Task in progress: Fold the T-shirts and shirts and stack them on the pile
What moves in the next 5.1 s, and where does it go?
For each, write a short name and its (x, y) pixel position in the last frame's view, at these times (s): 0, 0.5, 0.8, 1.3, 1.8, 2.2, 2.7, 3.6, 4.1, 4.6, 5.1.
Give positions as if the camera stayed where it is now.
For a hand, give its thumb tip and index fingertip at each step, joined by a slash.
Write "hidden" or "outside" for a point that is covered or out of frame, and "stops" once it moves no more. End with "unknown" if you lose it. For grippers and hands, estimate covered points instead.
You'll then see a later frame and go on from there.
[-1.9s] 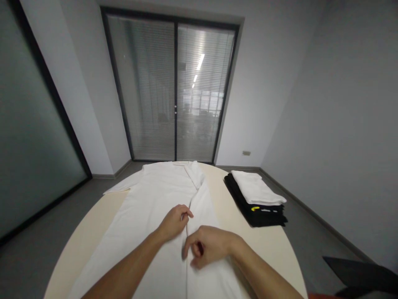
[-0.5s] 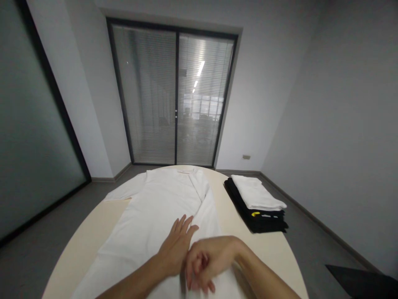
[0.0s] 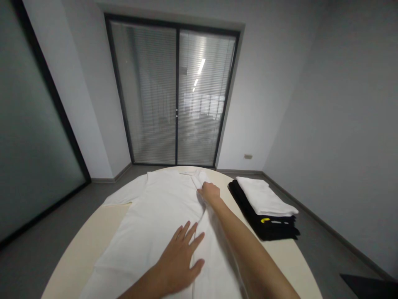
white T-shirt: (168, 219) (168, 217) (167, 217) (167, 217) (167, 217) (169, 221) (177, 228) (175, 222) (176, 221) (176, 222) (178, 219)
left hand: (201, 262)/(205, 234) (199, 270)/(206, 235) (198, 270)/(204, 236) (194, 246)/(201, 238) (192, 258)/(202, 234) (205, 265)/(207, 236) (225, 278)/(223, 248) (214, 273)/(221, 257) (210, 271)/(222, 258) (212, 272)/(220, 249) (223, 259)/(220, 229)
right hand: (200, 190)/(203, 189) (199, 180)/(200, 180) (194, 187)/(198, 184) (191, 188)/(194, 186) (194, 189)/(193, 186) (195, 196)/(198, 189) (203, 200)/(207, 193) (205, 182)/(209, 177) unknown

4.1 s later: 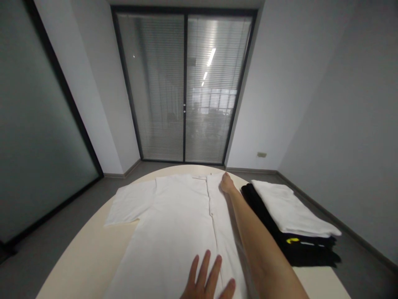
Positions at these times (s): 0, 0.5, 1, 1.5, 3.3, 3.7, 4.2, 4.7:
white T-shirt: (180, 229) (180, 231) (182, 228) (185, 226) (185, 235) (193, 235) (192, 233) (192, 232)
left hand: (219, 297)/(234, 283) outside/(231, 274) (236, 292)/(232, 248) (233, 275)/(226, 242) unknown

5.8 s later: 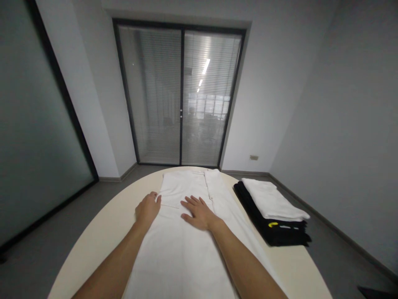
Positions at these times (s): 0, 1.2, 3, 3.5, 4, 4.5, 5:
white T-shirt: (190, 224) (190, 222) (190, 228) (196, 226) (200, 226) (202, 227) (205, 228)
left hand: (159, 196)/(157, 197) (163, 184)/(164, 179) (162, 194)/(161, 191) (185, 193)/(186, 188) (185, 213)/(185, 211) (190, 240)/(186, 238) (198, 284)/(200, 261)
right hand: (182, 216)/(181, 202) (182, 216)/(182, 201) (181, 223)/(178, 205) (191, 202)/(191, 189) (195, 204)/(188, 197) (190, 202)/(187, 198) (194, 199)/(190, 197)

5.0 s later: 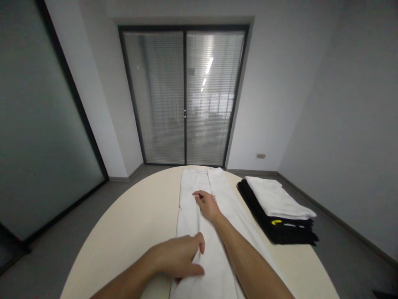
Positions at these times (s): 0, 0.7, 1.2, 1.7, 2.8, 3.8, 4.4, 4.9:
left hand: (200, 276)/(202, 255) outside outside outside (201, 250)/(203, 223) unknown
right hand: (197, 197)/(194, 194) (199, 198)/(196, 195) (202, 196)/(199, 194) (206, 196)/(204, 193) (199, 187)/(203, 190) (205, 182)/(203, 181) (208, 189)/(211, 191) (205, 200)/(210, 204)

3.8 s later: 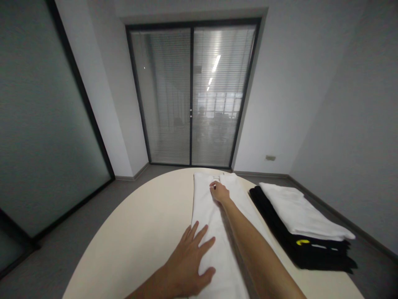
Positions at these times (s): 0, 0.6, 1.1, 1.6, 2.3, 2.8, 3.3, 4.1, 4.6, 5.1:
white T-shirt: (222, 229) (222, 236) (224, 240) (223, 238) (215, 233) (213, 240) (215, 244) stops
right hand: (213, 187)/(211, 186) (217, 195)/(220, 198) (215, 208)/(219, 212) (217, 208)/(222, 197) (218, 196)/(219, 195) (220, 237)/(210, 231) (225, 263)/(214, 259) (221, 261)/(210, 249) (220, 263)/(210, 244) (215, 267)/(206, 236)

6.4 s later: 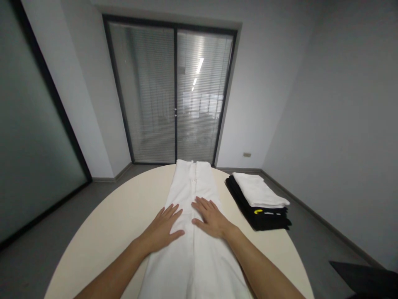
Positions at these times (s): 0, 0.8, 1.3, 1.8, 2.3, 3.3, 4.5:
white T-shirt: (193, 218) (196, 222) (197, 223) (197, 225) (196, 218) (196, 214) (194, 237)
left hand: (183, 233)/(183, 212) outside/(218, 284) (179, 246)/(181, 246) (174, 259)/(187, 247) (183, 227)/(182, 230) (176, 228)/(179, 232) (173, 230)/(175, 231)
right hand: (193, 224)/(192, 205) (203, 229)/(197, 215) outside/(186, 289) (196, 271)/(197, 271) (207, 213)/(199, 227) (221, 218)/(214, 222) (222, 228)/(222, 227)

